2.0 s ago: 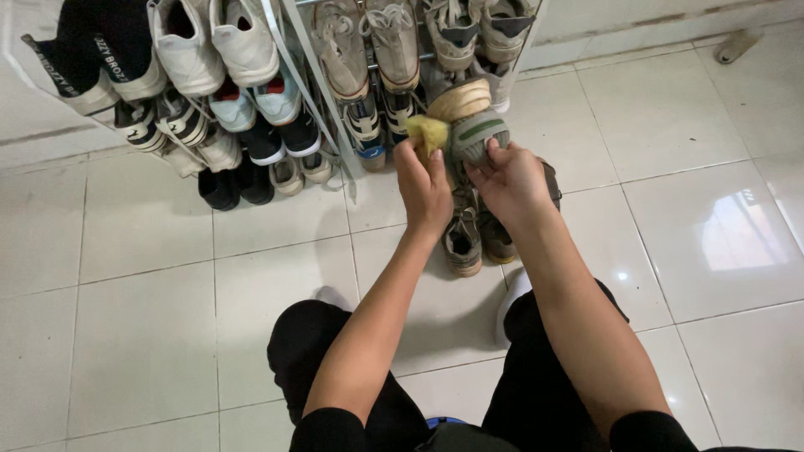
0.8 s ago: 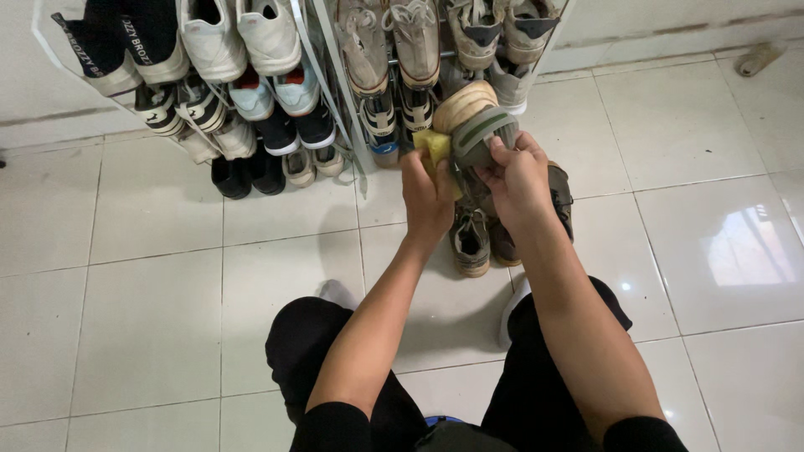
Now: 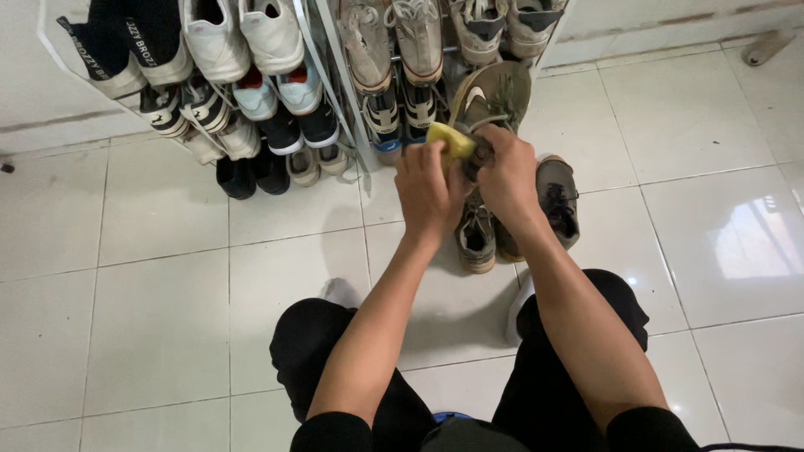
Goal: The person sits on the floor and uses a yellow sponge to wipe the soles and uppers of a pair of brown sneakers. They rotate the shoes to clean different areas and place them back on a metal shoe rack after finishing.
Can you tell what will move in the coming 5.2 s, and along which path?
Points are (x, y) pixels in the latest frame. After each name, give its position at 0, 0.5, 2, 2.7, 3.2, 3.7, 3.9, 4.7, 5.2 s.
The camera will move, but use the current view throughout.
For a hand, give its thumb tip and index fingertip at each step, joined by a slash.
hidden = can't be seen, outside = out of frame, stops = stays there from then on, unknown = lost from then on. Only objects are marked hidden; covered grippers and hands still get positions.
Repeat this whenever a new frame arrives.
yellow and green sponge: (451, 141) (445, 177) (380, 143) (370, 86) (369, 69) (372, 57) (344, 71) (414, 160) (414, 163)
olive-brown sneaker with tan sole: (491, 107) (455, 120) (412, 106) (399, 23) (388, 25) (404, 12) outside stops
olive-brown sneaker with tan sole: (476, 231) (476, 231) (476, 231) (476, 231) (476, 231) (476, 231) (476, 231) (437, 148) (437, 150)
left hand: (456, 162)/(443, 147) (449, 184)/(437, 177) (424, 150)/(379, 142) (392, 101)/(366, 87) (392, 77)/(363, 70) (391, 64)/(361, 59) (358, 72)/(340, 73) (432, 171)/(401, 154) (421, 178)/(399, 159)
right hand: (492, 161)/(478, 134) (488, 169)/(470, 142) (448, 176)/(470, 116) (447, 63)/(436, 57) (430, 34)/(415, 49) (445, 11)/(432, 34) (449, 37)/(452, 41) (447, 188)/(461, 166) (458, 178)/(468, 169)

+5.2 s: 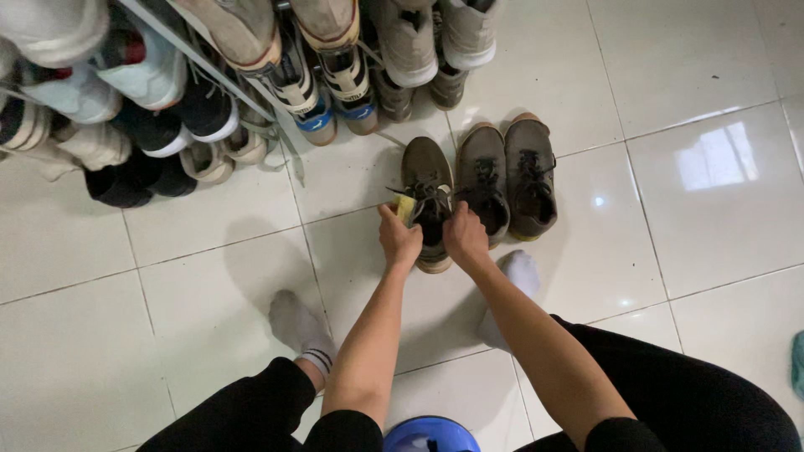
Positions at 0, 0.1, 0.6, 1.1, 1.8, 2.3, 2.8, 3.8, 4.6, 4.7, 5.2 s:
yellow and green sponge: (406, 208) (408, 208) (402, 179) (353, 134) (347, 167) (377, 139) (490, 157) (375, 133) (395, 135) (450, 147) (373, 131)
olive-brown sneaker with tan sole: (428, 198) (429, 201) (431, 159) (407, 145) (408, 166) (437, 161) (426, 151) (471, 169) (475, 178) (471, 184) (467, 171)
left hand: (414, 223)/(392, 205) (416, 222)/(395, 205) (419, 193)/(392, 172) (380, 132)/(350, 136) (381, 159)/(360, 144) (394, 149)/(354, 130) (484, 183)/(491, 155) (385, 152)/(372, 130) (394, 157)/(396, 140) (438, 164)/(447, 151) (375, 153)/(372, 133)
right hand: (450, 222)/(459, 212) (450, 218)/(462, 210) (458, 195)/(451, 196) (469, 184)/(481, 144) (461, 209)/(475, 173) (485, 192)/(509, 158) (488, 196)/(506, 153) (529, 195)/(541, 169) (516, 202)/(530, 177) (500, 201)/(519, 174) (512, 196)/(527, 156)

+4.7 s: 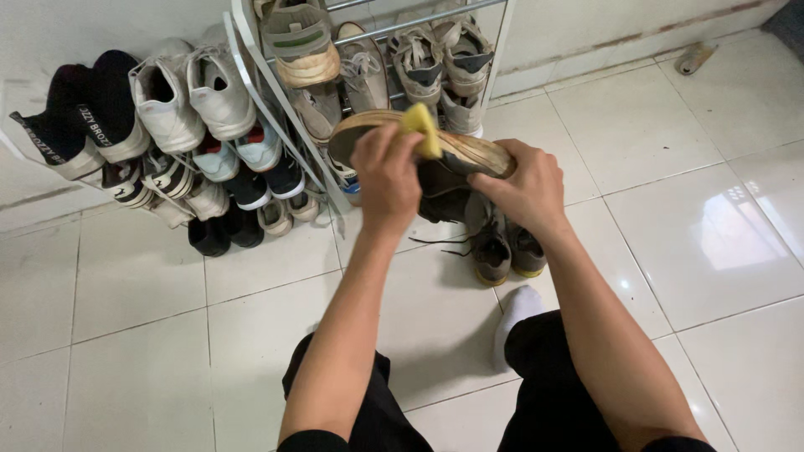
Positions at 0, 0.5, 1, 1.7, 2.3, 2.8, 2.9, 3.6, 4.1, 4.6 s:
yellow and green sponge: (421, 129) (343, 121) (454, 140) (468, 141) (433, 139) (445, 149) (460, 144) (477, 141) (512, 119) (432, 144)
olive-brown sneaker with tan sole: (440, 163) (432, 150) (425, 155) (388, 158) (433, 174) (430, 197) (423, 185) (433, 176) (443, 152) (476, 150)
left hand: (410, 148)/(418, 134) (347, 144)/(342, 124) (441, 164)/(446, 142) (457, 167)/(464, 152) (426, 159)/(427, 143) (450, 172)/(410, 125) (417, 179)/(382, 134) (401, 166)/(389, 147) (391, 158)/(379, 139) (402, 169)/(399, 143)
right hand: (476, 180)/(494, 151) (486, 173)/(498, 131) (477, 181)/(483, 138) (461, 174)/(473, 148) (460, 186)/(474, 132) (465, 195)/(454, 139) (472, 186)/(472, 129) (469, 166)/(493, 136) (510, 134)/(522, 113) (442, 168)/(445, 142)

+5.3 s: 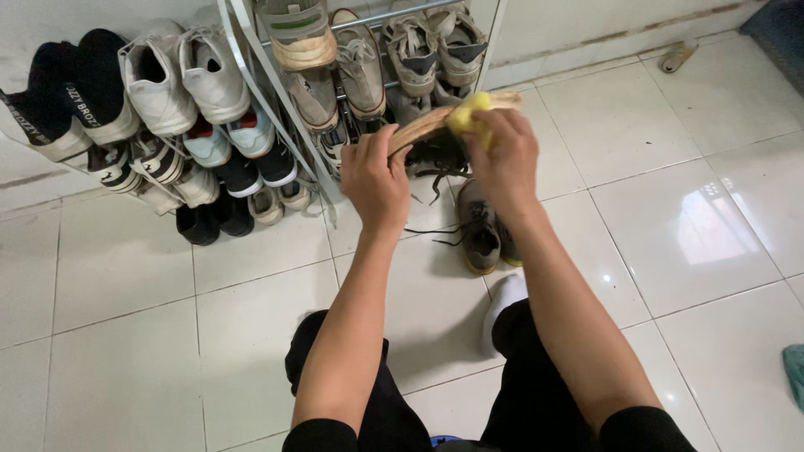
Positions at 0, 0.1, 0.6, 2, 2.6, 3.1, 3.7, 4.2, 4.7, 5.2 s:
yellow and green sponge: (470, 117) (437, 128) (498, 113) (488, 126) (470, 118) (394, 136) (398, 132) (489, 109) (428, 121) (424, 127)
olive-brown sneaker with tan sole: (437, 136) (480, 127) (446, 134) (423, 140) (420, 150) (435, 123) (427, 118) (422, 133) (408, 157) (398, 156)
left hand: (403, 148)/(392, 125) (406, 152)/(401, 125) (393, 150)/(382, 128) (370, 156)/(360, 132) (382, 156)/(372, 134) (373, 159)/(362, 137) (375, 154)/(362, 141) (386, 157)/(369, 133) (380, 161)/(375, 142) (385, 158)/(374, 150)
right hand: (472, 134)/(479, 115) (439, 154)/(445, 129) (492, 125)/(501, 108) (488, 119)/(499, 107) (466, 123)/(474, 108) (402, 161)/(406, 135) (404, 153)/(408, 137) (493, 104)/(503, 99) (435, 137)/(438, 122) (429, 148)/(435, 128)

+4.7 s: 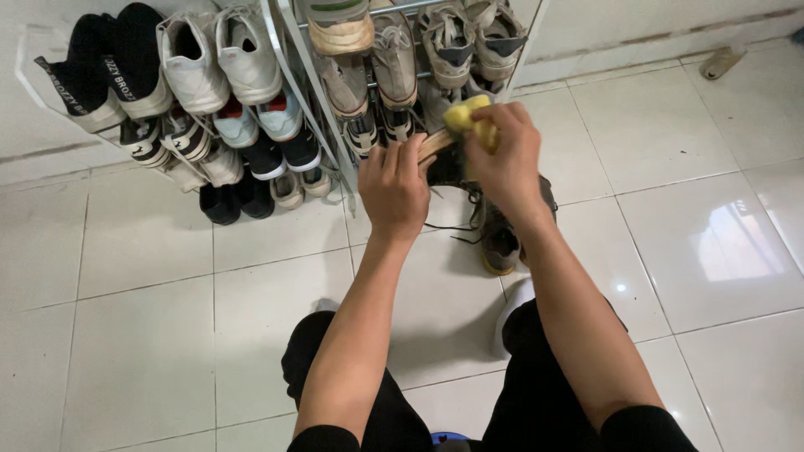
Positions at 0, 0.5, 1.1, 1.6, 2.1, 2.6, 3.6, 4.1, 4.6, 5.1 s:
yellow and green sponge: (469, 118) (465, 124) (517, 122) (496, 112) (454, 118) (511, 129) (427, 146) (518, 113) (499, 116) (448, 130)
olive-brown sneaker with tan sole: (447, 153) (437, 152) (458, 133) (456, 144) (442, 148) (463, 139) (460, 126) (454, 127) (454, 147) (436, 159)
left hand: (418, 155)/(416, 136) (423, 152)/(414, 144) (419, 146)/(393, 139) (426, 145)/(401, 136) (433, 146)/(421, 134) (434, 143)/(406, 132) (404, 135)/(381, 139) (418, 140)/(393, 137) (433, 155)/(408, 147) (434, 160)/(417, 150)
right hand: (473, 135)/(479, 120) (468, 146)/(477, 126) (519, 118)/(529, 110) (498, 122)/(503, 109) (460, 142)/(467, 125) (513, 129)/(520, 120) (438, 169)/(436, 151) (513, 111)/(525, 100) (502, 119)/(510, 107) (460, 154)/(465, 137)

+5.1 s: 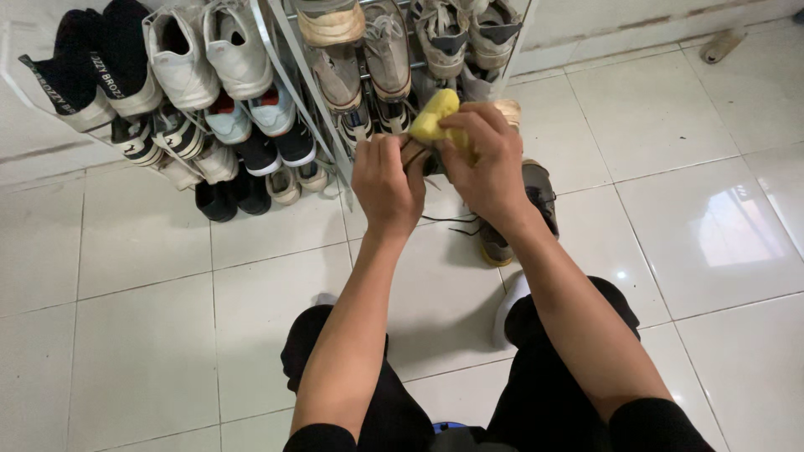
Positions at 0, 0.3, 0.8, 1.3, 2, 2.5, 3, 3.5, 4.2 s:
yellow and green sponge: (436, 118) (510, 94) (447, 114) (501, 104) (516, 110) (513, 101) (440, 111) (488, 105) (519, 101)
olive-brown sneaker with tan sole: (425, 148) (450, 132) (436, 146) (464, 136) (459, 123) (461, 127) (473, 128) (448, 126) (462, 126)
left hand: (423, 150)/(404, 140) (424, 141)/(397, 132) (439, 144)/(420, 137) (448, 140)/(424, 127) (435, 130)/(411, 120) (438, 131)/(413, 121) (429, 139)/(416, 122) (418, 131)/(398, 126) (433, 141)/(413, 127)
right hand: (450, 143)/(453, 125) (510, 98)/(519, 86) (460, 138)/(466, 120) (501, 116)/(510, 100) (515, 110)/(523, 100) (510, 106)/(521, 94) (453, 138)/(458, 117) (489, 124)/(493, 109) (521, 93)/(529, 86)

